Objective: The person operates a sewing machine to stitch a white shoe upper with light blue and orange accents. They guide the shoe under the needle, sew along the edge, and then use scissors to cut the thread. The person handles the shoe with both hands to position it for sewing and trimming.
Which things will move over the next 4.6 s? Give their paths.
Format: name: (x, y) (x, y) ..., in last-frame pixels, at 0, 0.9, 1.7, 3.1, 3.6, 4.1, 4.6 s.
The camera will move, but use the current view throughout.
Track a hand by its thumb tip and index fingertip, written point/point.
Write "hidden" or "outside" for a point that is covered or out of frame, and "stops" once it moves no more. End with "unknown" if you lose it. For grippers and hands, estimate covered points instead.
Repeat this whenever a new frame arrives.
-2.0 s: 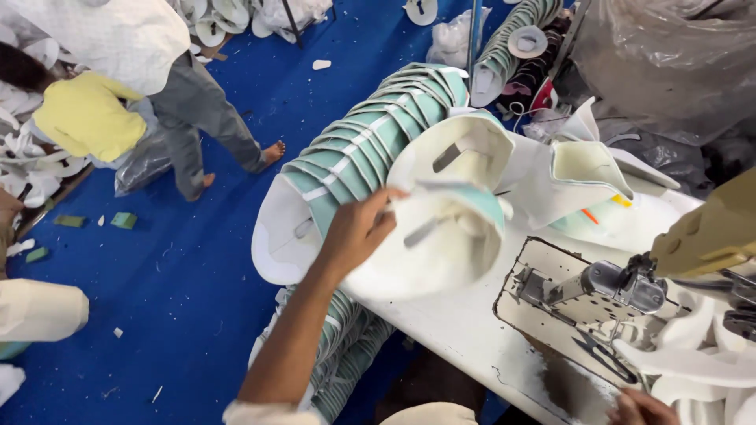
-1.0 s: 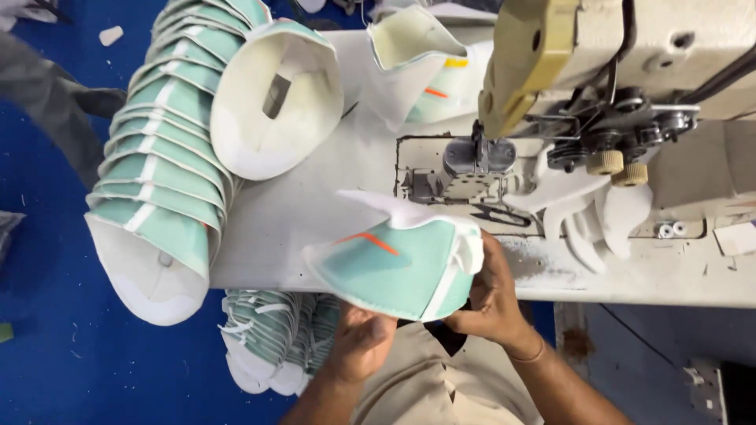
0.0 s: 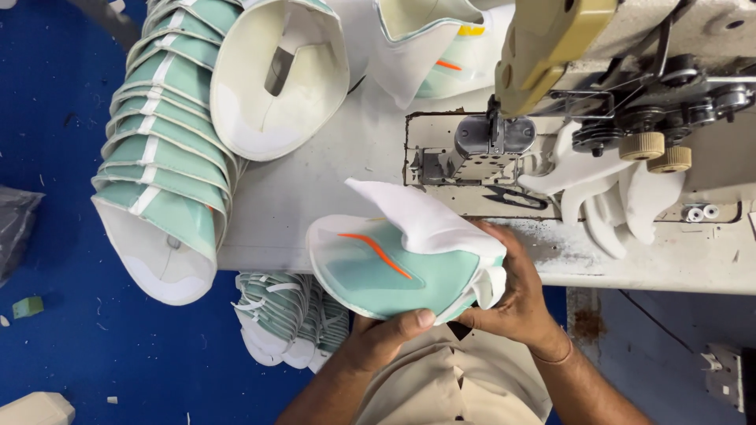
white and mint shoe upper with orange stripe: (404, 260) (427, 274) (420, 286) (441, 273) (431, 271) (404, 266) (397, 232)
left hand: (421, 317)/(436, 258) (428, 350)/(457, 307) (450, 361)/(457, 352) (397, 325)/(434, 250) (444, 353)/(466, 316) (431, 352)/(446, 319) (421, 307)/(429, 283)
right hand: (453, 319)/(481, 226) (482, 234)/(480, 221) (490, 232)/(509, 228) (449, 194)/(456, 183) (510, 257)/(505, 206) (551, 327)/(491, 252) (522, 307)/(505, 266)

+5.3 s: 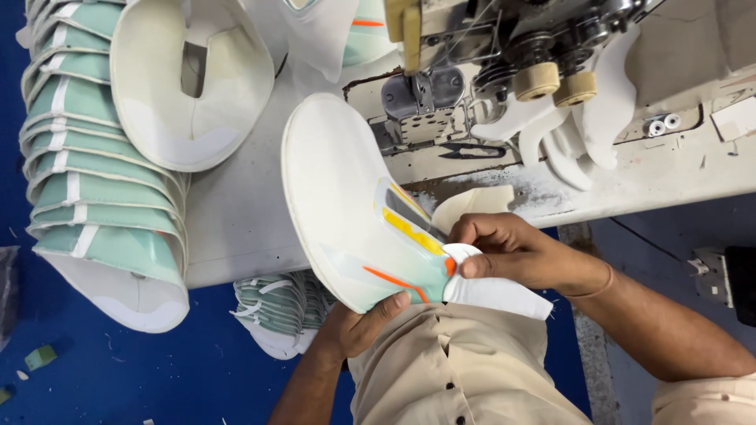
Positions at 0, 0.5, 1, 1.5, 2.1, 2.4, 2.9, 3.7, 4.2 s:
white and mint shoe upper with orange stripe: (378, 224) (312, 250) (383, 248) (400, 240) (375, 237) (374, 231) (366, 242) (301, 249) (291, 231)
left hand: (402, 299)/(411, 274) (390, 282)/(390, 255) (347, 261)/(358, 227) (415, 301)/(412, 277) (444, 287)/(411, 244) (409, 264)/(390, 238) (392, 262)/(385, 239) (343, 254)/(349, 208) (303, 242)/(321, 200)
right hand: (463, 268)/(467, 268) (415, 302)/(415, 272) (494, 330)/(436, 272) (453, 277)/(415, 230) (444, 264)/(440, 212) (458, 268)/(444, 219) (479, 228)/(458, 196) (348, 307)/(340, 266) (401, 292)/(407, 279)

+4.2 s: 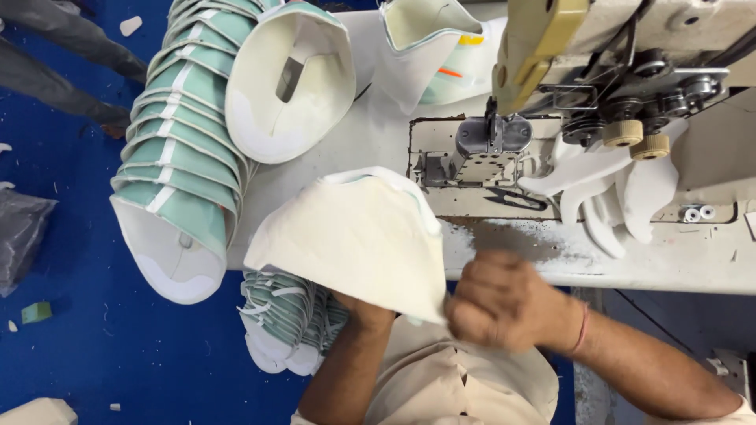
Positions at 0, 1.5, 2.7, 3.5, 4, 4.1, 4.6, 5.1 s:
white and mint shoe upper with orange stripe: (354, 242) (406, 268) (424, 273) (437, 294) (418, 286) (412, 289) (342, 264) (346, 266)
black thread snips: (516, 198) (516, 198) (516, 198) (516, 198) (516, 198) (516, 198) (502, 205) (482, 248)
left hand: (356, 255)/(378, 221) (379, 240)/(385, 217) (421, 318)/(425, 257) (417, 358)/(460, 274) (382, 339)/(433, 260) (370, 338)/(421, 256) (291, 320)/(326, 257) (306, 335)/(345, 263)
right hand: (453, 317)/(463, 305) (448, 312)/(451, 272) (484, 280)/(485, 265) (482, 253)/(480, 249) (476, 273)/(473, 272) (468, 278)/(463, 277) (515, 219)/(510, 201) (496, 248)/(486, 238)

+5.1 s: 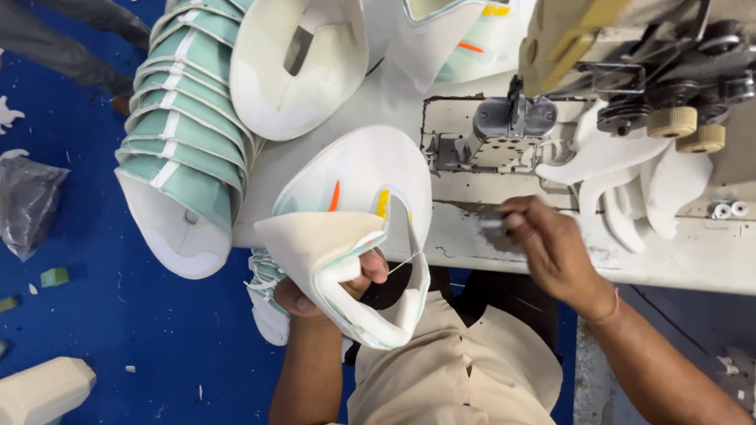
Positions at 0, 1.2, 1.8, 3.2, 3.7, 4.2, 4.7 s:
white and mint shoe upper with orange stripe: (352, 236) (388, 259) (385, 233) (422, 248) (453, 303) (481, 292) (461, 261)
black thread snips: (496, 223) (462, 272) (439, 258) (505, 180) stops
left hand: (310, 305)/(352, 232) (354, 304)/(396, 246) (333, 262)/(355, 226) (414, 302)/(442, 240) (423, 332)/(455, 262) (459, 342)/(502, 265) (435, 300)/(472, 247)
right hand: (512, 223)/(501, 213) (465, 278)/(449, 269) (431, 275)/(434, 253) (473, 256)/(456, 234) (499, 312)/(489, 303) (502, 282)/(501, 249) (529, 264)/(516, 251)

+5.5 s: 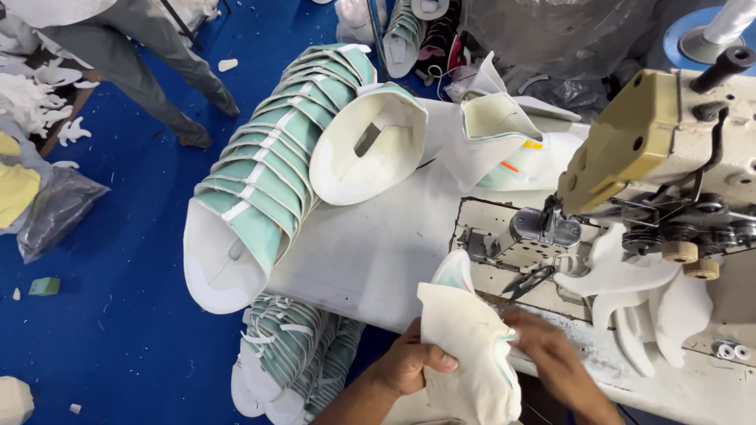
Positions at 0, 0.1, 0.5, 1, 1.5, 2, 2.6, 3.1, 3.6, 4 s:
white and mint shoe upper with orange stripe: (467, 342) (458, 338) (414, 296) (413, 300) (414, 291) (426, 306) (413, 311) (448, 338) (452, 343) (453, 347)
black thread snips: (529, 282) (529, 282) (518, 298) (524, 304) (481, 327) (494, 328) (514, 308) (530, 300) stops
left hand: (445, 364)/(474, 317) (436, 361)/(464, 312) (367, 313)/(400, 266) (351, 290)/(385, 260) (385, 311)/(421, 272) (407, 342)/(440, 282) (412, 344)/(447, 289) (427, 341)/(465, 300) (430, 340)/(461, 308) (432, 353)/(484, 324)
right hand: (515, 336)/(499, 331) (522, 320)/(512, 297) (536, 306)/(519, 283) (540, 314)/(529, 298) (473, 344)/(477, 311) (469, 336)/(478, 316) (509, 317)/(512, 305) (504, 347)/(498, 332) (494, 361)/(489, 347) (525, 373)/(526, 376)

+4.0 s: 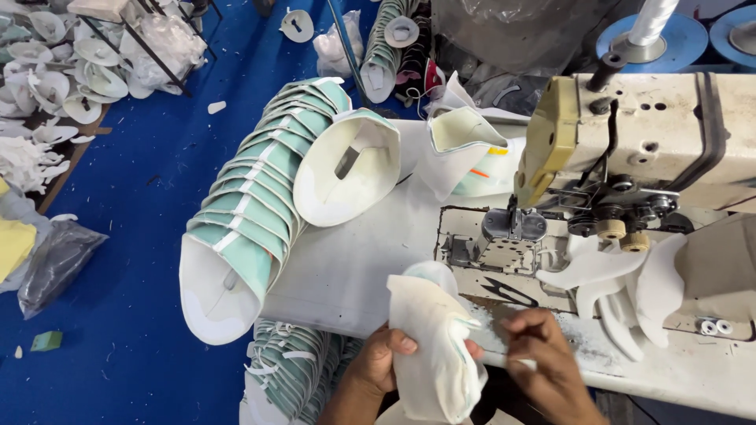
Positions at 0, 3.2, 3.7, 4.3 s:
white and mint shoe upper with orange stripe: (431, 340) (424, 309) (408, 277) (439, 302)
left hand: (410, 346)/(460, 316) (427, 341)/(431, 286) (421, 316)/(407, 257) (429, 356)/(446, 315)

